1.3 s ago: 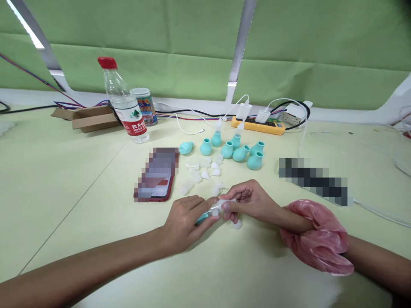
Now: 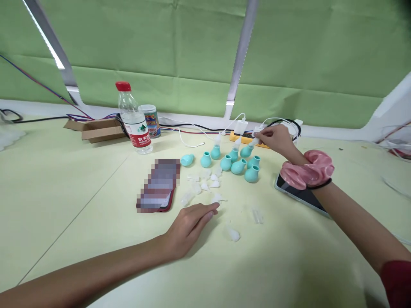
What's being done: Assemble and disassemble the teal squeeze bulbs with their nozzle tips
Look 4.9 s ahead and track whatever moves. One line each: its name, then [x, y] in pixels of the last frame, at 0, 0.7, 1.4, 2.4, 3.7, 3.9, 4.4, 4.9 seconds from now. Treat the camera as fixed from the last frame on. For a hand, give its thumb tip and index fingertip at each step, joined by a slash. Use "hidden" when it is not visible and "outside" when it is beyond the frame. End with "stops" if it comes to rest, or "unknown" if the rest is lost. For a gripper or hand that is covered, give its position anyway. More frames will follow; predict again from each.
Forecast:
clear plastic connector tube: [187, 199] hidden hidden [209, 211] [215, 215] stops
white nozzle tip: [217, 198] [217, 198] [224, 196] hidden [226, 195] stops
left hand: [211, 215]/[220, 206] [199, 194]/[210, 193] [208, 214]/[212, 209] [210, 216]/[222, 209] [211, 220]/[216, 209] stops
right hand: [255, 134]/[257, 140] [259, 139]/[257, 138] [225, 201]/[219, 195] [225, 201]/[222, 202] [220, 216]/[217, 212] [220, 217]/[216, 214] stops

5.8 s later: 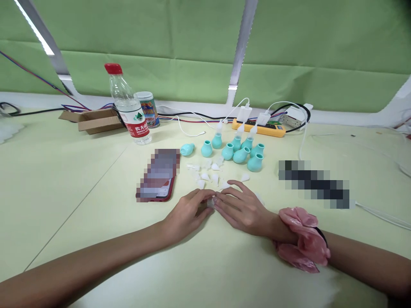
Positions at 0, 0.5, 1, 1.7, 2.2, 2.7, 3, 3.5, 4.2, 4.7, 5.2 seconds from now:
teal squeeze bulb: [255, 163] [255, 163] [255, 163] [255, 163] [255, 163] [254, 162] [263, 155] [241, 192] [236, 204] [233, 218] [197, 213]
clear plastic connector tube: [211, 203] [217, 203] [218, 203] [217, 202] [217, 200] [216, 199] [210, 191] [216, 195] [213, 203] [211, 206] [208, 196]
left hand: [210, 209]/[216, 196] [210, 209]/[214, 205] [211, 207]/[217, 203] [211, 207]/[216, 201] [210, 206]/[216, 199] [209, 205]/[214, 201] [208, 198]/[210, 181] [218, 197]/[220, 193] [218, 210]/[223, 200] [223, 223]/[222, 209] [213, 199]/[214, 196]
right hand: [221, 205]/[214, 206] [218, 208]/[216, 198] [217, 207]/[219, 201] [235, 185]/[235, 171] [257, 166]/[263, 164] [251, 164]/[260, 162] [260, 162]/[264, 153] [245, 203]/[231, 189] [230, 212]/[225, 206] [223, 245]/[214, 223] [245, 178]/[239, 171]

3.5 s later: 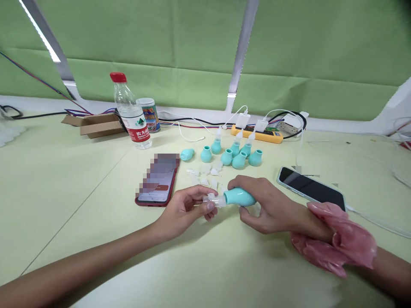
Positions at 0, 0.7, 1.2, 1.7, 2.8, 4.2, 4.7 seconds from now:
teal squeeze bulb: [240, 198] [235, 209] [232, 224] [196, 219] [198, 215] [241, 208] [257, 175]
clear plastic connector tube: [216, 201] [213, 209] [210, 212] [207, 201] [211, 209] [247, 194] [262, 164]
white nozzle tip: [244, 183] [244, 183] [244, 183] [244, 183] [220, 205] [251, 184] [266, 157]
left hand: [217, 203]/[219, 198] [217, 215]/[222, 206] [223, 229]/[221, 215] [213, 205]/[213, 201] [218, 218]/[217, 210] [207, 212]/[220, 198] [205, 216]/[217, 209]
right hand: [244, 209]/[230, 195] [229, 218]/[224, 212] [222, 251]/[213, 229] [244, 184]/[238, 176] [226, 206]/[225, 205] [246, 186]/[255, 184] [263, 156]/[268, 161]

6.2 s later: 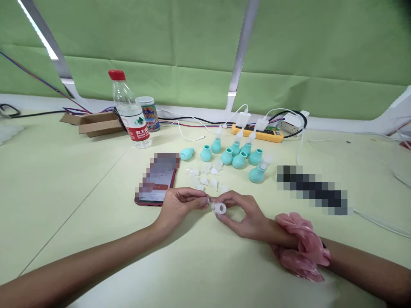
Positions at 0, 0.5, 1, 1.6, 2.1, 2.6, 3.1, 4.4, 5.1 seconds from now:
teal squeeze bulb: [227, 157] [227, 157] [227, 157] [227, 157] [227, 157] [227, 157] [227, 157] [219, 204] [233, 200]
clear plastic connector tube: [219, 208] [218, 205] [215, 201] [216, 199] [220, 203] [220, 200] [211, 199] [206, 180] [212, 194]
left hand: [209, 199]/[209, 196] [209, 201]/[210, 196] [206, 199]/[208, 197] [208, 201]/[211, 198] [213, 201]/[211, 198] [221, 205]/[221, 197] [214, 204]/[210, 199] [206, 190]/[208, 177] [212, 203]/[217, 190]
right hand: [219, 215]/[215, 204] [217, 212]/[220, 205] [214, 208]/[218, 200] [214, 209]/[219, 199] [219, 210]/[220, 202] [226, 207]/[225, 207] [224, 176]/[222, 158] [220, 213]/[216, 199] [228, 206]/[222, 195]

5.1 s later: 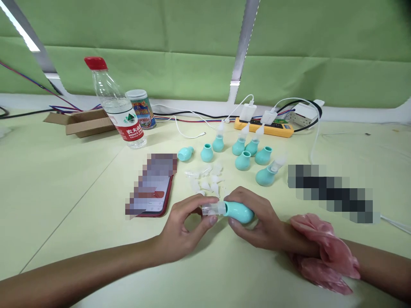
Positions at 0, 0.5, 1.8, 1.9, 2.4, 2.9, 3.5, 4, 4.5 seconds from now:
clear plastic connector tube: [215, 209] [216, 213] [225, 206] [227, 206] [224, 209] [224, 212] [223, 212] [223, 215] [224, 216]
white nozzle tip: [204, 186] [204, 186] [204, 186] [202, 196] [208, 193] [212, 207] [211, 206] [209, 212] [212, 213]
left hand: [214, 218]/[220, 202] [219, 222]/[226, 207] [209, 207]/[208, 191] [204, 201]/[200, 192] [207, 198]/[221, 185] [212, 210]/[231, 199] [214, 214]/[219, 206] [211, 219]/[221, 210] [214, 220]/[224, 214]
right hand: [234, 219]/[227, 208] [234, 214]/[230, 211] [225, 222]/[228, 213] [225, 221]/[228, 214] [225, 223]/[228, 219] [226, 227]/[228, 223] [225, 225]/[228, 223] [227, 229]/[234, 233] [226, 230]/[233, 231]

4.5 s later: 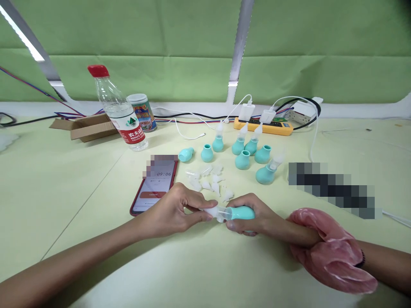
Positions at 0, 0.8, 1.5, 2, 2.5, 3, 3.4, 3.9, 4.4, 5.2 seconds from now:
teal squeeze bulb: [241, 214] [224, 163] [223, 156] stops
clear plastic connector tube: [224, 214] [223, 147] stops
clear plastic connector tube: hidden [198, 186] [198, 186] [198, 186] [198, 186] [198, 186] [197, 187] [219, 211] [219, 213] [218, 215]
white nozzle tip: [212, 211] [223, 135] [226, 140] stops
white nozzle tip: [228, 196] [228, 196] [228, 196] [227, 195] [230, 198] [238, 201] [242, 197] hidden hidden hidden
left hand: [214, 217]/[224, 211] [229, 144]/[227, 141] [218, 143]/[218, 135] [208, 186]/[213, 174] [204, 170]/[213, 166] [203, 173]/[209, 167] [188, 177]/[199, 174] [213, 221]/[220, 208] [218, 217]/[220, 209] [220, 219]/[221, 214]
right hand: [226, 226]/[232, 228] [226, 236]/[221, 212] [231, 215]/[227, 211] [226, 203]/[222, 189] [232, 192]/[225, 193] [232, 198]/[228, 199] [234, 193]/[231, 192] [234, 202]/[231, 202] [230, 212]/[226, 212] [226, 219]/[222, 220]

